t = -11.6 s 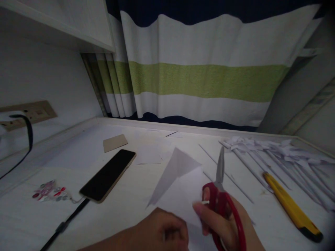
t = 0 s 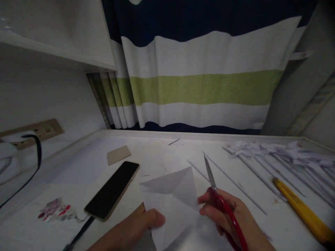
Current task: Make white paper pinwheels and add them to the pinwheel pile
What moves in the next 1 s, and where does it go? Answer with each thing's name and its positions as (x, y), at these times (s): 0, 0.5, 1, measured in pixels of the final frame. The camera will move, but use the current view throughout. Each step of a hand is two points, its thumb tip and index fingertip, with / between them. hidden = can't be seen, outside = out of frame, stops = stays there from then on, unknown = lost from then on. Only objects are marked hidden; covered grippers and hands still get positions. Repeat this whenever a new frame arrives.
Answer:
creased white paper square: (172, 198) (186, 197) (180, 198)
red-handled scissors: (215, 193) (217, 196) (212, 208)
left hand: (160, 221)/(169, 213) (173, 244)/(164, 249) (189, 230)/outside
right hand: (200, 207)/(198, 204) (198, 207)/(211, 213) (192, 222)/(199, 222)

